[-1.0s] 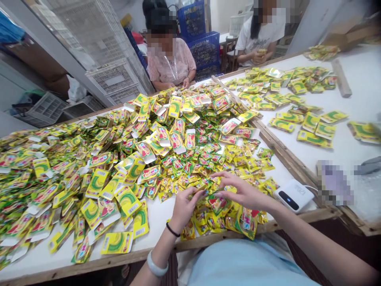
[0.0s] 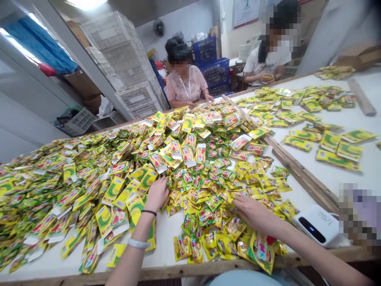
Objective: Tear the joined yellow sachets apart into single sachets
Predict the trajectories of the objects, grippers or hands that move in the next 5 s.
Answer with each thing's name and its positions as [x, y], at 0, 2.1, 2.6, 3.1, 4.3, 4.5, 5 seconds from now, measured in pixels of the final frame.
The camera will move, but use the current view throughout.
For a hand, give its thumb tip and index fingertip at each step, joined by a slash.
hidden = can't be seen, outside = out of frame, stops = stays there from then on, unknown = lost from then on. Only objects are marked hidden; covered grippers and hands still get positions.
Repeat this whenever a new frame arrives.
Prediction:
open yellow carton with red print: [262, 250] [262, 250] [262, 250] hidden [222, 156] [219, 162] hidden
left hand: [166, 187]/[169, 177] [255, 224]/[236, 182] unknown
right hand: [238, 207]/[237, 211] [253, 212]/[251, 216] [287, 168]/[281, 157] unknown

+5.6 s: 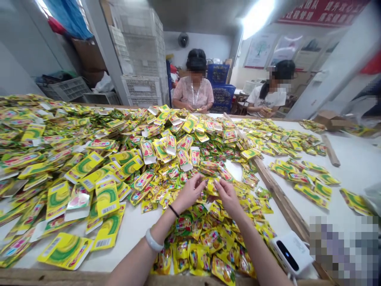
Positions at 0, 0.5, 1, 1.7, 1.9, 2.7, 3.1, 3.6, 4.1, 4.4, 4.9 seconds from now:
yellow sachets: [212, 187] [203, 187] [212, 184] [225, 183] [209, 186] hidden hidden hidden hidden hidden hidden
yellow carton: hidden hidden [173, 138] [198, 200] [201, 201] [212, 216] [211, 216] [213, 220] hidden hidden hidden
left hand: [207, 180]/[207, 181] [167, 159]/[174, 151] [171, 147]/[174, 145] [206, 193]/[210, 193] [214, 211]/[214, 203] [216, 234]/[220, 207] [217, 241]/[222, 209] [220, 247]/[223, 208] [184, 193]/[190, 184] [185, 179]/[186, 180] [196, 183]/[195, 188]
right hand: [215, 182]/[213, 187] [200, 189]/[203, 191] [210, 184]/[212, 188] [225, 182]/[225, 180] [210, 192]/[210, 189] [216, 214]/[217, 215] [216, 221]/[217, 217] [214, 230]/[212, 234] [231, 187]/[224, 175] [208, 192]/[204, 193] [201, 191]/[202, 187]

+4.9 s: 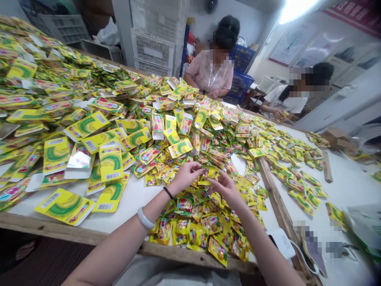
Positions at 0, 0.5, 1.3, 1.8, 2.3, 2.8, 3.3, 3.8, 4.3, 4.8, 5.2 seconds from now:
yellow sachets: [209, 176] [216, 182] [213, 193] [220, 178] hidden hidden hidden hidden hidden hidden hidden
yellow carton: [180, 148] [183, 146] [200, 175] [208, 184] [216, 196] hidden hidden hidden hidden hidden hidden
green and yellow sachets: hidden hidden hidden hidden hidden hidden [225, 173] [217, 180] [226, 193] [223, 174] [224, 184]
yellow carton: hidden hidden [177, 139] [177, 139] [177, 139] [177, 139] [177, 139] [177, 139] [186, 140] [211, 182] [216, 189]
left hand: [208, 171]/[205, 175] [175, 155]/[184, 152] [212, 173]/[217, 172] [221, 200]/[218, 195] [223, 218]/[223, 205] [207, 187]/[212, 174] [204, 168]/[204, 173] [216, 184]/[215, 182] [183, 146]/[188, 137] [222, 196]/[217, 189] [222, 208]/[221, 200]
right hand: [212, 179]/[212, 175] [217, 186]/[218, 187] [218, 194]/[217, 184] [222, 185]/[217, 178] [226, 202]/[221, 204] [264, 175]/[269, 165] [232, 171]/[230, 175] [219, 185]/[217, 181] [227, 194]/[230, 196] [224, 178]/[221, 176] [231, 193]/[227, 188]

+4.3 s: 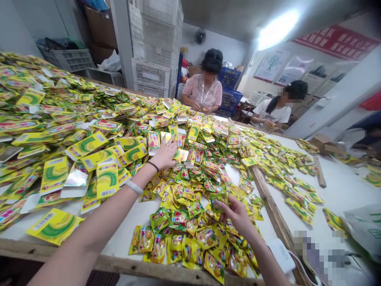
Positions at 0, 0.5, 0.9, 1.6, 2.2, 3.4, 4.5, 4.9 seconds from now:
green and yellow sachets: [219, 203] [213, 184] [214, 194] hidden hidden hidden hidden hidden
yellow carton: [179, 154] [201, 192] [205, 198] [271, 178] hidden hidden hidden hidden
yellow sachets: hidden hidden hidden hidden [218, 184] [240, 208] hidden hidden
yellow carton: hidden hidden hidden hidden hidden [223, 172] [226, 209] hidden
left hand: [177, 160]/[182, 150] [214, 205]/[209, 199] [214, 218]/[214, 210] [199, 197]/[204, 187] [194, 183]/[193, 188] [221, 179]/[222, 171] [234, 230]/[236, 208] [216, 182]/[217, 182]
right hand: [219, 204]/[223, 206] [213, 188]/[211, 186] [221, 201]/[217, 197] [260, 184]/[269, 176] [224, 187]/[222, 190] [241, 213]/[238, 207] [236, 218]/[231, 220] [269, 189]/[271, 182]

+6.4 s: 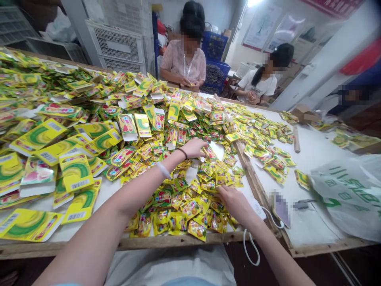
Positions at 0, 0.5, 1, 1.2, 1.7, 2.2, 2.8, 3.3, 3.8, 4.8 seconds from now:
yellow sachets: [219, 186] [224, 180] [203, 174] hidden hidden hidden hidden hidden hidden hidden
yellow carton: [208, 151] [198, 148] [193, 181] [199, 192] [208, 200] [208, 200] hidden hidden hidden hidden
yellow sachets: hidden hidden hidden hidden hidden hidden [210, 167] [198, 188] [202, 180] [233, 171]
left hand: [205, 160]/[207, 153] [200, 157]/[199, 149] [205, 194]/[206, 182] [207, 204]/[209, 190] [212, 223]/[216, 183] [214, 223]/[212, 182] [174, 189]/[177, 180] [188, 178]/[191, 180] [203, 193]/[208, 176] [202, 177]/[202, 166]
right hand: [218, 194]/[217, 196] [223, 186]/[221, 180] [203, 179]/[197, 175] [207, 191]/[198, 192] [218, 204]/[216, 202] [212, 210]/[210, 219] [214, 174]/[210, 164] [209, 187]/[207, 190] [204, 188]/[200, 176] [231, 176]/[229, 170]

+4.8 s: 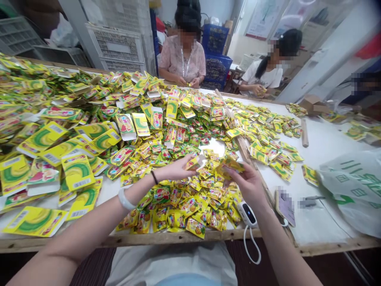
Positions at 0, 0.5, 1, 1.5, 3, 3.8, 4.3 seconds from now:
yellow carton: [194, 163] [186, 185] [196, 188] hidden hidden hidden hidden
yellow-green sachet: hidden hidden hidden hidden [206, 162] [200, 164] [193, 182]
left hand: [199, 174]/[200, 163] [194, 199]/[201, 173] [200, 210]/[205, 175] [186, 153]/[185, 146] [169, 150]/[175, 146] [193, 192]/[191, 188] [191, 207]/[188, 201]
right hand: [227, 172]/[226, 166] [203, 186]/[192, 184] [210, 196]/[203, 192] [251, 151]/[253, 151] [207, 165]/[205, 163] [205, 170]/[204, 164] [196, 186]/[192, 182]

